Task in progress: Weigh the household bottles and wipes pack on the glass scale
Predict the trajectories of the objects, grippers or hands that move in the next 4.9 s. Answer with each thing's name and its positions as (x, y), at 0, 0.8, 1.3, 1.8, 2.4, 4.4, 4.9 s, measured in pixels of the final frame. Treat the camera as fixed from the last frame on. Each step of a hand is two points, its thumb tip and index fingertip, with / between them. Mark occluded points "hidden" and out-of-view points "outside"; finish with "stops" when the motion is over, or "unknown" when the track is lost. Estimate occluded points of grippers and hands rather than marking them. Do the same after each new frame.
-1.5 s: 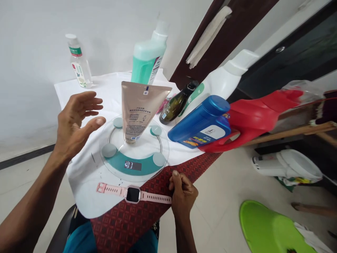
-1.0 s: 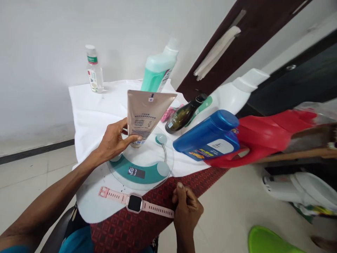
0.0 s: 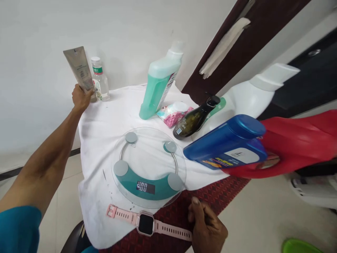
translucent bottle of green liquid: (160, 83) (163, 81) (160, 83) (169, 128) (166, 128) (121, 67) (122, 64)
left hand: (101, 88)/(82, 89) (162, 79)/(152, 90) (154, 79)/(136, 95) (157, 135)/(133, 152) (90, 144)/(105, 141) (138, 90)/(114, 78) (176, 108)/(165, 86)

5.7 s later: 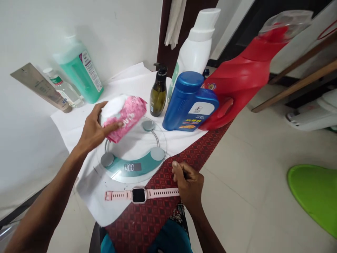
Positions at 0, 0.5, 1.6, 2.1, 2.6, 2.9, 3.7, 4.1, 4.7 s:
pink and white wipes pack: (123, 115) (124, 146) (133, 135) (138, 139) (76, 111) stops
blue plastic bottle: (190, 104) (190, 104) (190, 104) (190, 104) (190, 104) (190, 104) (195, 104) (176, 108) (135, 140)
left hand: (123, 123)/(112, 105) (105, 155)/(89, 134) (134, 150)/(122, 126) (132, 151)/(117, 133) (80, 118)/(64, 108) (78, 113)/(57, 103) (207, 96)/(181, 89) (162, 117)/(144, 94) (133, 137)/(117, 122)

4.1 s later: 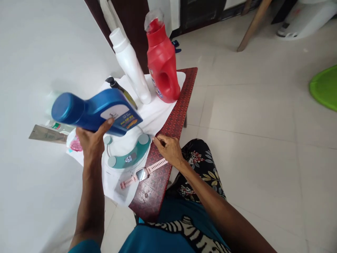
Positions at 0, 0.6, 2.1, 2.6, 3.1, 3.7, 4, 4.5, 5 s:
blue plastic bottle: (104, 113) (106, 137) (80, 114) stops
dark olive pump bottle: (122, 92) (122, 92) (122, 92) (122, 92) (114, 103) (100, 122) (101, 139) (101, 137) (106, 133)
left hand: (113, 118)/(100, 111) (111, 138)/(102, 134) (87, 114)/(77, 120) unknown
right hand: (153, 138)/(160, 147) (152, 139)/(160, 148) (153, 137)/(161, 147) (153, 136)/(161, 146) (154, 136)/(161, 146) (153, 137)/(161, 146) (151, 138)/(160, 148) (148, 112)/(151, 122) (138, 110)/(141, 117)

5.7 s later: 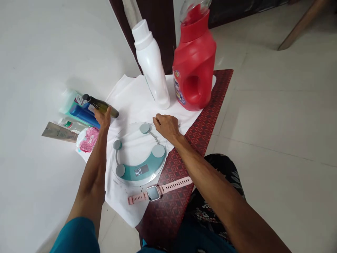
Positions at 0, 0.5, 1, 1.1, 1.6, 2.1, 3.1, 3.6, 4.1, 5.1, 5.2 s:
white detergent jug: (152, 65) (152, 65) (152, 65) (150, 60) (139, 77) (106, 120) (107, 135) (112, 133) (73, 137) (78, 142) (78, 142)
left hand: (110, 107)/(102, 108) (115, 100)/(99, 99) (158, 62)/(144, 73) (161, 64)/(150, 76) (132, 71)/(130, 88) (83, 130)/(85, 148) (74, 168)/(89, 164) (94, 158)/(105, 160) (52, 153)/(62, 163) (88, 156)/(93, 153) (110, 167)/(106, 158)
right hand: (155, 118)/(156, 122) (154, 118)/(154, 120) (154, 116)/(154, 119) (154, 117)/(154, 120) (155, 117)/(155, 120) (155, 118)/(155, 120) (155, 118)/(155, 121) (155, 120)/(157, 124) (156, 119)/(158, 125) (156, 118)/(157, 120) (171, 109)/(182, 95)

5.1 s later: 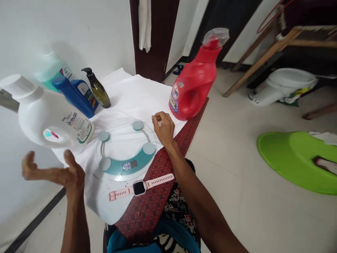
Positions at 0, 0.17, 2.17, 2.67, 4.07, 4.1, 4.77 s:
red detergent jug: (194, 83) (194, 83) hidden (130, 124) (98, 99) (100, 99) (97, 98)
left hand: (77, 139)/(78, 137) (100, 157)/(91, 147) (106, 169)/(96, 158) (107, 169)/(97, 159) stops
right hand: (154, 116)/(153, 118) (177, 110)/(187, 101) unknown

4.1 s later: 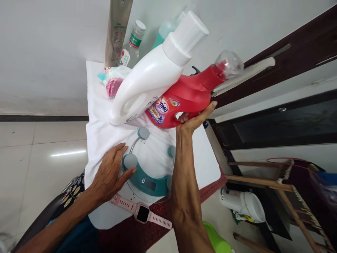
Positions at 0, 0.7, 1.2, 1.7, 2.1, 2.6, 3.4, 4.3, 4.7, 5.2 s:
white detergent jug: (149, 79) (149, 79) (149, 79) (149, 79) (149, 79) (154, 76) (194, 118) (204, 154) stops
left hand: (134, 167)/(130, 148) (133, 168)/(129, 149) (136, 171)/(130, 150) (136, 169)/(135, 152) (137, 159)/(125, 138) (144, 78)/(128, 92) unknown
right hand: (228, 106)/(194, 111) (218, 149)/(208, 148) (186, 161)/(192, 158) (186, 164)/(194, 159) (202, 170)/(196, 166) (191, 166)/(184, 171) (189, 163)/(181, 165) (195, 165)/(186, 170) (220, 234)/(206, 194) (178, 209)/(176, 177)

